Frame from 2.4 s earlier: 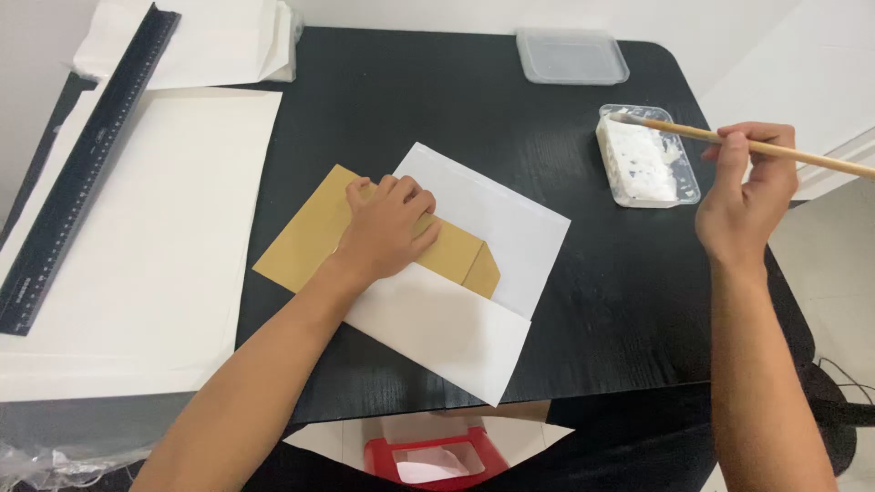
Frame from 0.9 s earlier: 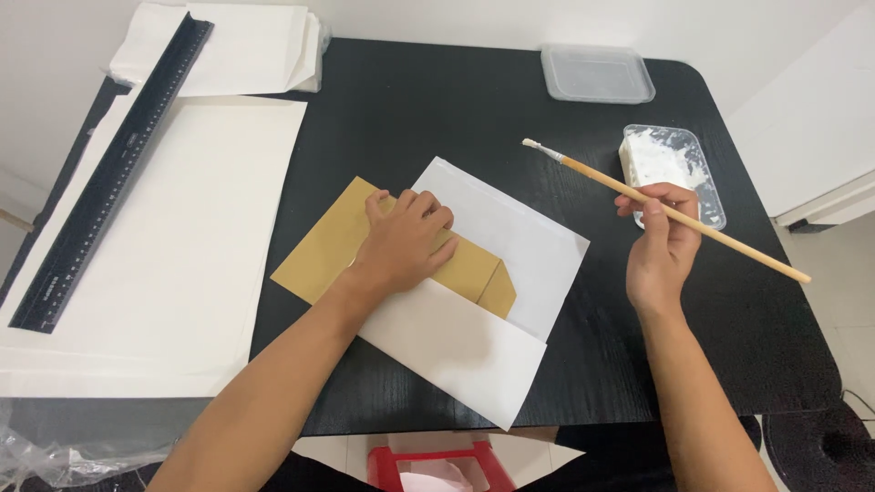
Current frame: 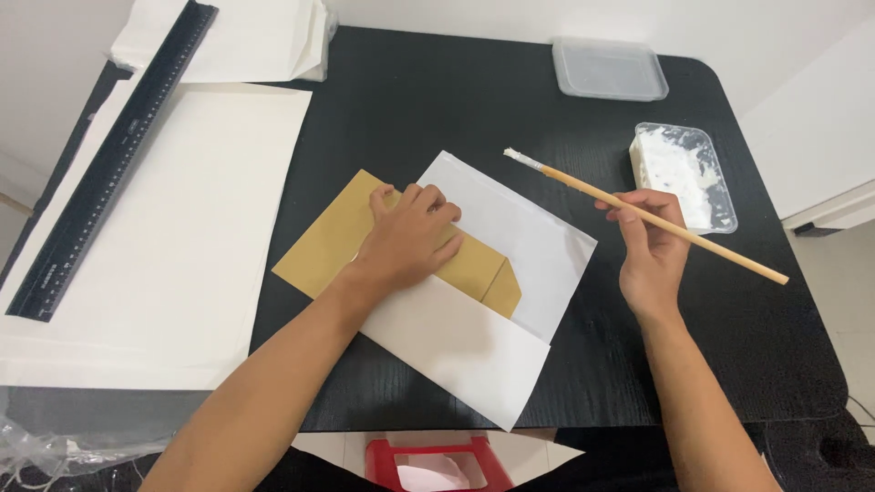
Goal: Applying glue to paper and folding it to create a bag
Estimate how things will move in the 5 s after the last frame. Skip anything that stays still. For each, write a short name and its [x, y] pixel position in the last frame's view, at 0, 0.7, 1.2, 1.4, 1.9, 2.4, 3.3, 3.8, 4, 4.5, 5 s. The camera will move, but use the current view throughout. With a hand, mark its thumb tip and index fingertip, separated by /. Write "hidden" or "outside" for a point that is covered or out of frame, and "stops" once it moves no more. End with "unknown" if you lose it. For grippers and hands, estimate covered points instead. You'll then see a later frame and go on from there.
long wooden paintbrush: [643, 215] [629, 221] [591, 185] [579, 180] [564, 173] [573, 181] [556, 170] [564, 168] [589, 140] [512, 75] [497, 67]
left hand: [460, 236]/[454, 223] [460, 236]/[457, 218] [458, 238]/[460, 217] [463, 237]/[453, 223] [464, 239]/[463, 208] stops
right hand: [625, 203]/[623, 199] [609, 209]/[607, 205] [561, 177]/[562, 171] [550, 171]/[549, 166] [536, 165]/[533, 163] [544, 176]/[539, 174] [524, 164]/[518, 160] [532, 169]/[527, 161] [552, 138]/[542, 133] [506, 95]/[504, 110] [485, 86]/[471, 104]

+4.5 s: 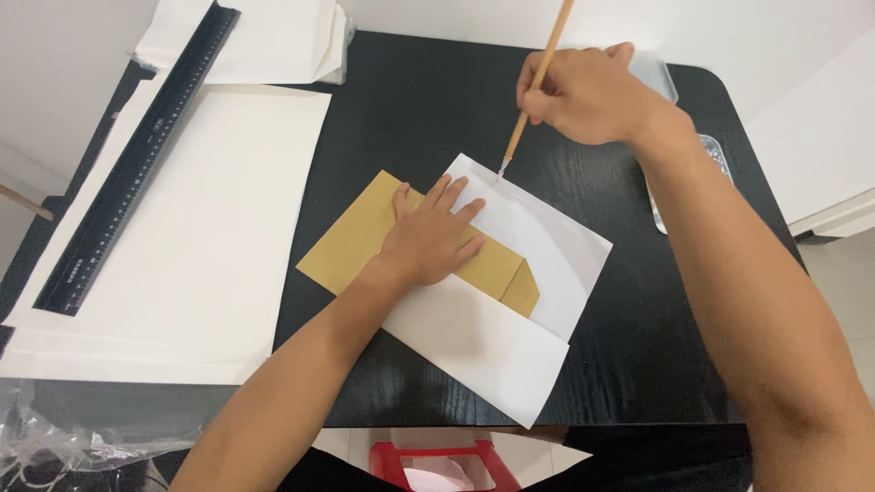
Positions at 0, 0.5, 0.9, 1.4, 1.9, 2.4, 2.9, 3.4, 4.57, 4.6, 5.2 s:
long wooden paintbrush: [539, 79] [525, 71] [566, 95] [598, 118] [616, 123] [588, 128] [623, 129] [639, 121] [795, 123] [799, 121] [826, 141]
right hand: [533, 98]/[529, 113] [513, 89]/[498, 106] [527, 112]/[518, 129] [562, 135]/[544, 140] [574, 138]/[563, 144] [550, 140]/[539, 143] [575, 145]/[570, 152] [592, 128]/[581, 136] [761, 130]/[752, 133] [763, 130]/[753, 133] [783, 132]/[779, 141]

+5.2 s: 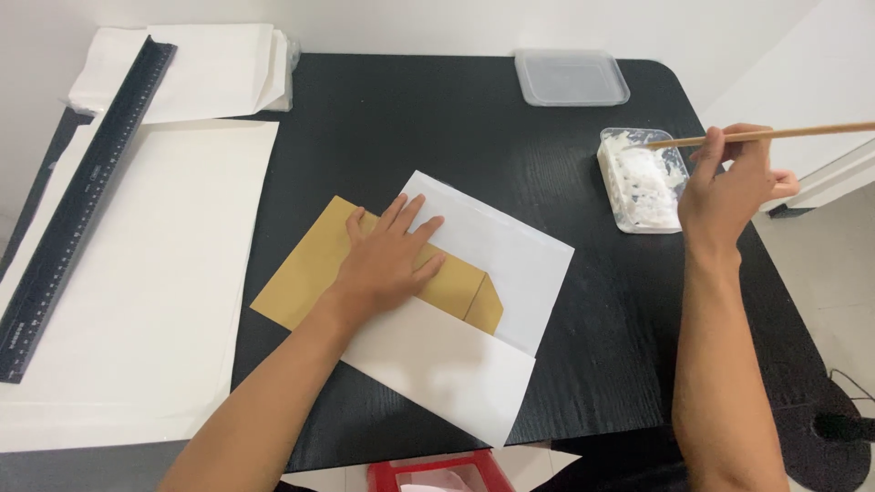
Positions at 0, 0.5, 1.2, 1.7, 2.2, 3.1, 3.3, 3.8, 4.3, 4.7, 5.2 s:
long wooden paintbrush: [763, 134] [746, 139] [538, 187] [529, 192] [537, 194] [533, 178] [536, 182] [527, 174] [539, 174] [560, 173] [533, 165]
right hand: [721, 128]/[720, 136] [712, 132]/[711, 137] [511, 178]/[508, 179] [502, 184]/[498, 183] [509, 187]/[504, 187] [498, 178]/[500, 174] [501, 183]/[503, 179] [494, 174]/[495, 170] [502, 171]/[502, 167] [514, 169]/[506, 165] [494, 166]/[493, 163]

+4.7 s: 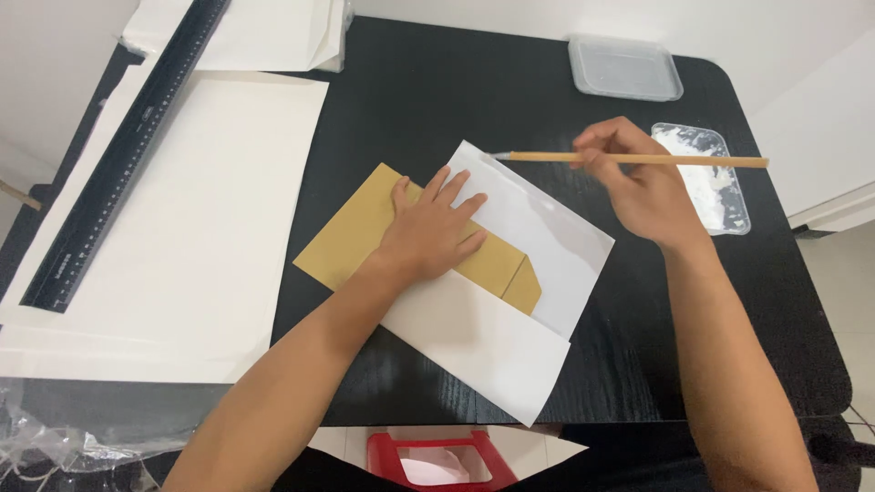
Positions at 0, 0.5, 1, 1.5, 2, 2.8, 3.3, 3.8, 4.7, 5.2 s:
long wooden paintbrush: [626, 159] [597, 148] [623, 166] [679, 174] [677, 185] [700, 182] [641, 165] [621, 152] [623, 118] [490, 55]
right hand: [577, 150]/[569, 145] [557, 146]/[555, 143] [575, 165]/[574, 165] [623, 179]/[619, 177] [623, 186]/[620, 183] [643, 188]/[635, 186] [594, 167]/[586, 166] [578, 153]/[575, 148] [577, 126]/[572, 127] [490, 72]/[492, 87]

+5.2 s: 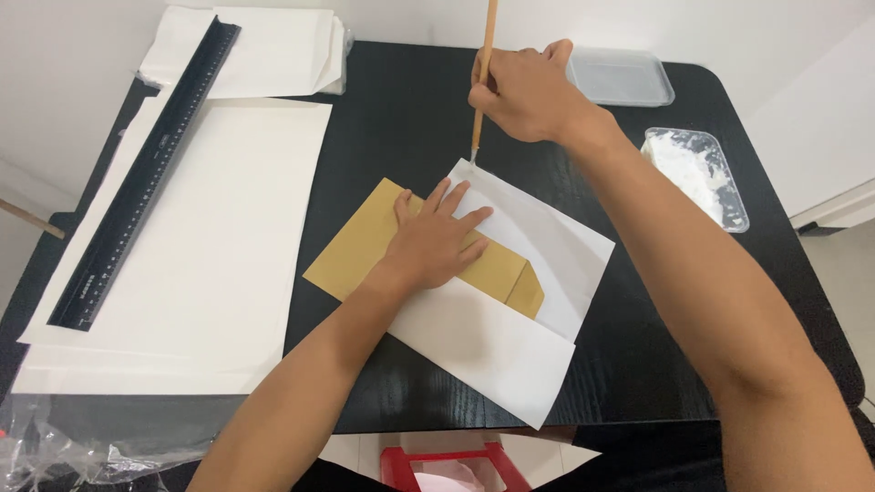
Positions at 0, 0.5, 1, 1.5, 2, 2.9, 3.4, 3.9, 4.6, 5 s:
long wooden paintbrush: [484, 71] [515, 78] [614, 124] [667, 132] [659, 153] [724, 168] [782, 193] [874, 151] [853, 137] [858, 128]
right hand: [485, 87]/[487, 100] [505, 82]/[504, 94] [574, 139]/[569, 154] [616, 147]/[608, 151] [609, 168]/[604, 174] [662, 177]/[653, 177] [716, 209]/[709, 219] [819, 159]/[812, 173] [797, 147]/[789, 164] [795, 135]/[792, 148]

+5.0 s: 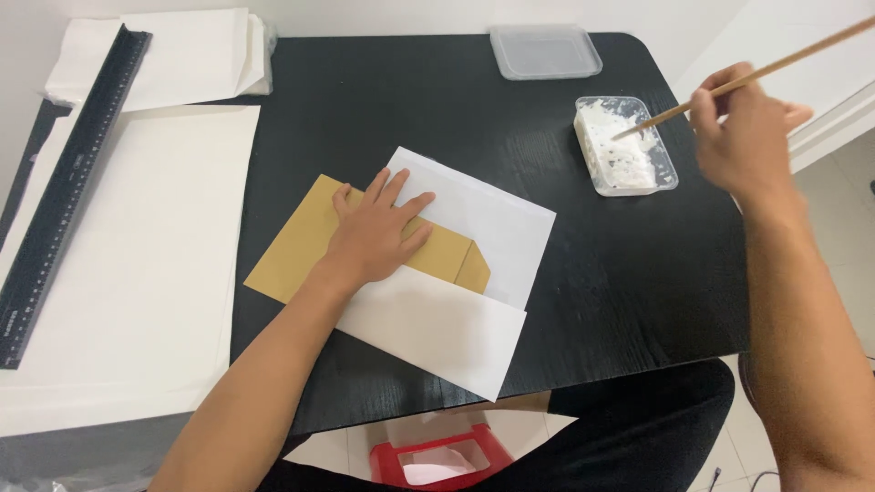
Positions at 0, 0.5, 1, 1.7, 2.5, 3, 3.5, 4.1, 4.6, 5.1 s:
long wooden paintbrush: [751, 78] [702, 168] [683, 200] [656, 159] [678, 183] [724, 184] [701, 149] [630, 174] [722, 183] [766, 136]
right hand: [697, 91]/[698, 103] [638, 171]/[637, 177] [638, 198]/[633, 200] [601, 176]/[603, 165] [621, 199]/[618, 193] [661, 193]/[660, 195] [624, 146]/[625, 152] [576, 176]/[567, 182] [653, 190]/[647, 206] [708, 145]/[712, 149]

